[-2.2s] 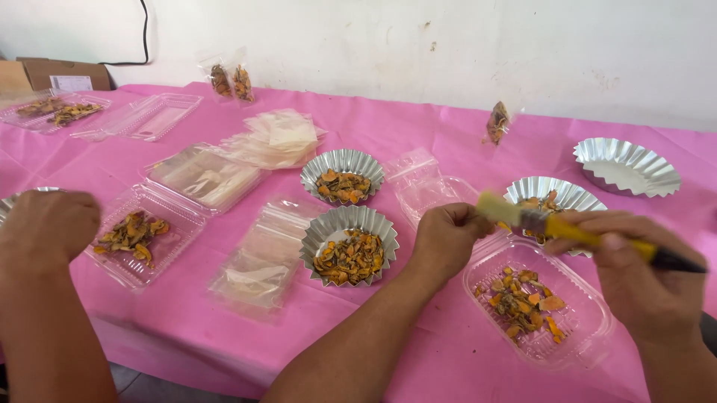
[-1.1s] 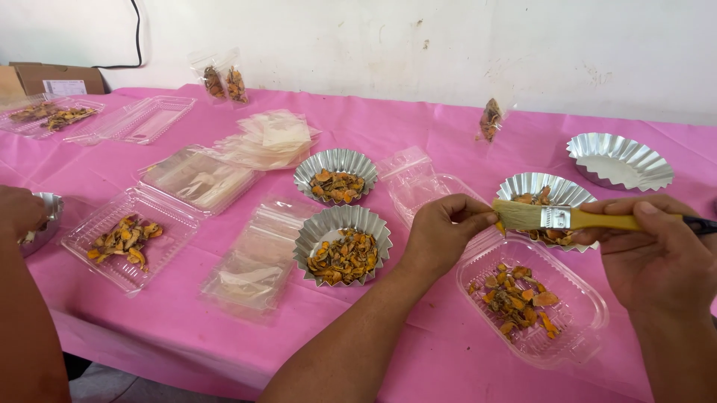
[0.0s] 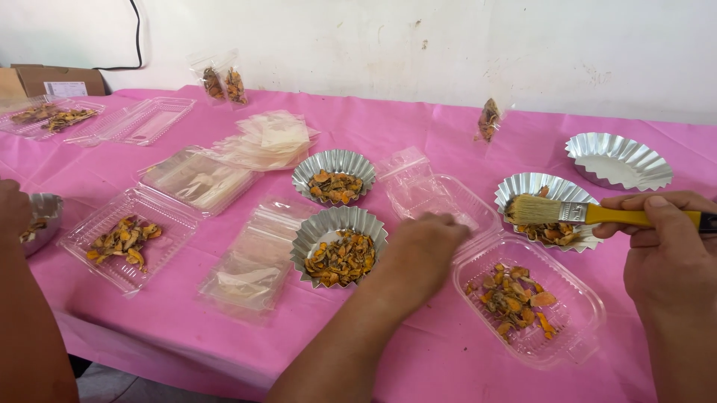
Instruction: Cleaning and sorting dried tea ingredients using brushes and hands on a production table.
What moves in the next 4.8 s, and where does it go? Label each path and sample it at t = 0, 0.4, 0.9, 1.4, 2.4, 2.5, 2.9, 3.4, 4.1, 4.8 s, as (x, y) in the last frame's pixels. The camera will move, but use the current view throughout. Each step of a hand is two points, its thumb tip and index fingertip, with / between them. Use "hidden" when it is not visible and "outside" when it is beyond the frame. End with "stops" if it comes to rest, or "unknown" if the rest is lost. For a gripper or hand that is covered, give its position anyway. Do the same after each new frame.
yellow-handled paintbrush: (614, 216) (613, 217) (613, 220) (612, 221) (608, 223) (608, 223) (605, 223) (612, 217) (574, 222) (563, 230)
left hand: (437, 251)/(463, 241) (336, 269)/(345, 270) (333, 255)/(340, 252) (337, 244)/(338, 236) (337, 246)/(346, 245) (336, 243)/(344, 240) (328, 233)/(337, 239) (478, 220)/(474, 221) (479, 211)/(479, 207) (476, 212)/(476, 205)
right hand: (652, 199)/(636, 213) (644, 202)/(629, 210) (631, 202)/(612, 210) (629, 202)/(607, 209) (622, 203)/(602, 210) (621, 203)/(600, 210) (618, 204)/(600, 209) (636, 201)/(624, 205) (597, 218)/(579, 211) (584, 237)/(568, 223)

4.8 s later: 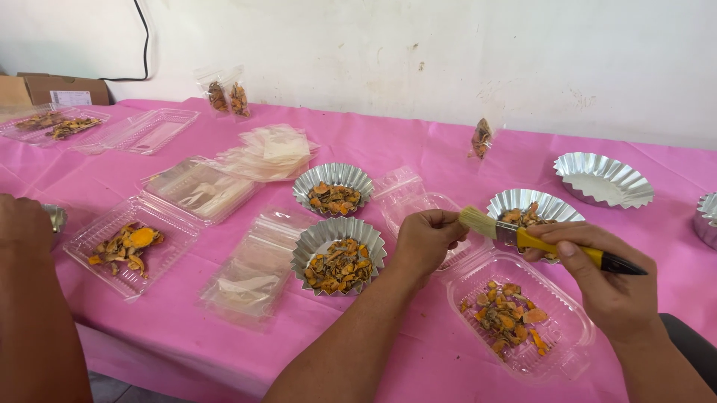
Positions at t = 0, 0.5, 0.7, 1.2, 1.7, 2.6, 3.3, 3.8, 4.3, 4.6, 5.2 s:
yellow-handled paintbrush: (546, 243) (576, 247) (565, 240) (593, 238) (607, 230) (578, 239) (597, 228) (596, 226) (588, 229) (582, 231) (589, 235)
dried orange root slice: hidden (471, 219) (476, 223) (488, 232) (493, 237) hidden hidden hidden hidden hidden hidden
left hand: (467, 225)/(468, 219) (470, 226)/(472, 221) (472, 232)/(475, 227) (483, 235)/(488, 227) (484, 237)/(490, 232) (478, 237)/(482, 235) (494, 252)/(496, 248) (504, 303)/(502, 296) (365, 247)/(379, 238) (336, 244)/(340, 247) (344, 226)/(346, 231)
right hand: (565, 249)/(550, 237) (594, 237)/(581, 234) (591, 238)/(574, 231) (622, 219)/(609, 225) (632, 214)/(621, 223) (611, 219)/(589, 226) (627, 210)/(608, 223) (621, 242)/(596, 215) unknown

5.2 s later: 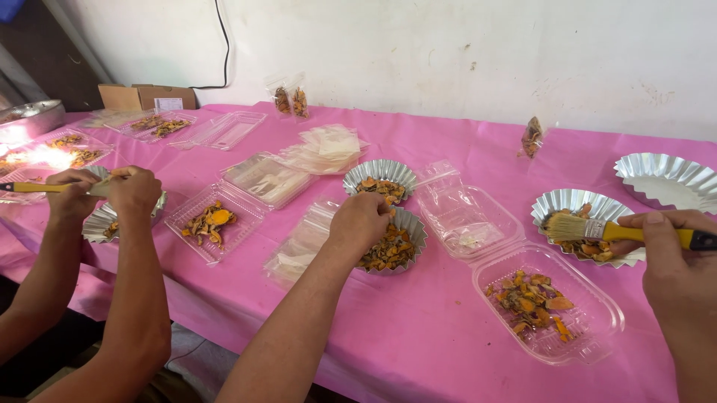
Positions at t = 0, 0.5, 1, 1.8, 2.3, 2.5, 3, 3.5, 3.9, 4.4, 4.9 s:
yellow-handled paintbrush: (635, 234) (612, 245) (630, 232) (624, 222) (664, 216) (659, 221) (646, 220) (639, 224) (635, 225) (614, 234) (584, 254)
dried orange root slice: hidden (425, 216) (510, 232) (499, 209) (531, 243) hidden hidden hidden hidden hidden hidden
dried orange root slice: hidden hidden hidden hidden hidden hidden hidden hidden hidden (441, 227) (497, 222)
left hand: (384, 216)/(386, 221) (422, 222)/(426, 224) (506, 235)/(506, 242) (501, 215)/(503, 209) (527, 250)/(531, 244) (527, 288)/(543, 289) (410, 241)/(435, 241) (365, 243)/(376, 248) (367, 226)/(393, 221) (435, 234)/(442, 218) (493, 226)/(493, 210)
right hand: (656, 213)/(627, 220) (633, 229)/(613, 228) (652, 223)/(632, 224) (644, 217)/(631, 219) (698, 208)/(679, 215) (700, 209)/(689, 216) (694, 218)/(663, 214) (680, 218)/(651, 216) (675, 215)/(644, 218) (639, 222)/(627, 224) (619, 237)/(600, 235)

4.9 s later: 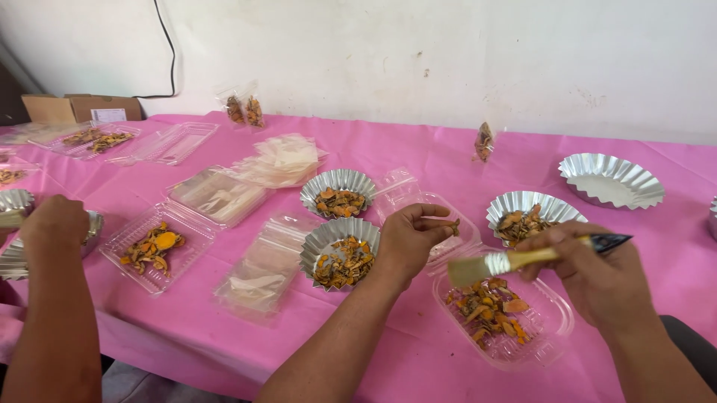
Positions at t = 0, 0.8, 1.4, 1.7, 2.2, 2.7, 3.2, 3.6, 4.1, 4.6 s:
yellow-handled paintbrush: (536, 255) (582, 220) (563, 225) (555, 228) (560, 231) (563, 231) (561, 231) (561, 231) (554, 237) (552, 234)
dried orange root slice: (455, 227) (481, 252) hidden hidden hidden hidden hidden hidden hidden hidden
dried orange root slice: hidden hidden hidden hidden hidden hidden hidden (366, 221) (393, 222) (464, 223)
left hand: (452, 232)/(450, 215) (477, 257)/(479, 238) (371, 248)/(393, 246) (336, 269)/(343, 269) (331, 244)/(345, 247) (350, 233)/(357, 237) (346, 233)/(352, 239) (362, 224)/(361, 227) (392, 226)/(394, 228) (462, 225)/(465, 224)
right hand: (565, 237)/(549, 237) (602, 209)/(590, 216) (587, 209)/(573, 217) (578, 210)/(558, 218) (579, 210)/(564, 220) (580, 211)/(565, 219) (580, 210)/(563, 220) (581, 210)/(564, 220) (569, 224)/(554, 225) (571, 228)/(552, 226)

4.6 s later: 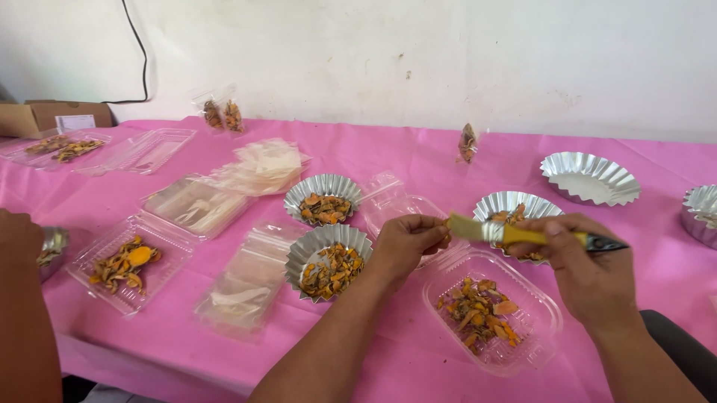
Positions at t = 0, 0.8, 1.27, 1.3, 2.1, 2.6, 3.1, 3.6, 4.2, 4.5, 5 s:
yellow-handled paintbrush: (534, 236) (535, 237) (533, 235) (536, 231) (538, 241) (541, 239) (553, 229) (560, 224) (538, 226) (539, 229) (546, 233)
dried orange root slice: (447, 226) (443, 225) (444, 225) (444, 226) (445, 226) (456, 238) hidden hidden hidden hidden hidden
left hand: (445, 228)/(449, 227) (441, 232)/(444, 226) (440, 231)/(443, 225) (440, 231)/(444, 225) (442, 236)/(443, 231) (449, 237)/(451, 233) (457, 261)/(469, 253) (438, 275)/(459, 262) (325, 271)/(335, 271) (318, 256)/(327, 260) (397, 232)/(398, 237)
right hand: (553, 230)/(534, 228) (556, 236)/(536, 228) (556, 235)/(535, 225) (560, 233)/(539, 221) (568, 229)/(548, 225) (553, 225)/(539, 226) (567, 213)/(561, 220) (583, 211)/(559, 214) (559, 208)/(543, 217) (555, 208)/(545, 217) (558, 215)/(544, 224)

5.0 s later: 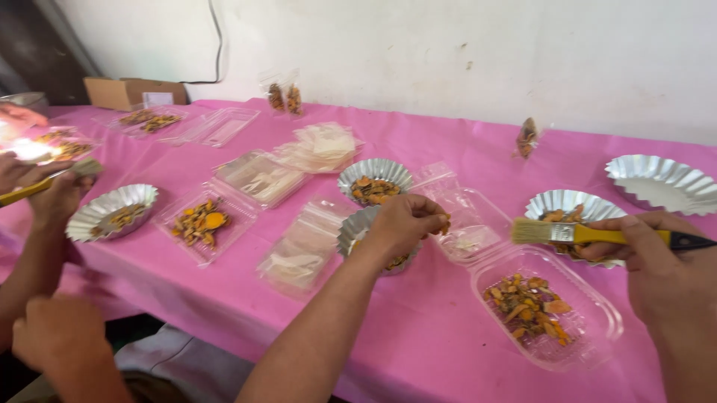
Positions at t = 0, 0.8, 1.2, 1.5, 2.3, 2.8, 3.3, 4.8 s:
dried orange root slice: (445, 223) (503, 226) (505, 229) (505, 229) (505, 232) (502, 228) (507, 231) hidden
left hand: (447, 219)/(447, 224) (498, 220)/(502, 217) (499, 223)/(503, 220) (499, 222)/(502, 218) (502, 227)/(504, 221) (503, 224)/(505, 220) (507, 228)/(509, 222) (372, 241)/(382, 245)
right hand: (625, 218)/(608, 226) (633, 223)/(612, 224) (640, 224)/(619, 223) (644, 226)/(620, 225) (639, 220)/(618, 219) (635, 230)/(613, 226) (648, 228)/(625, 228) (625, 215)/(605, 222)

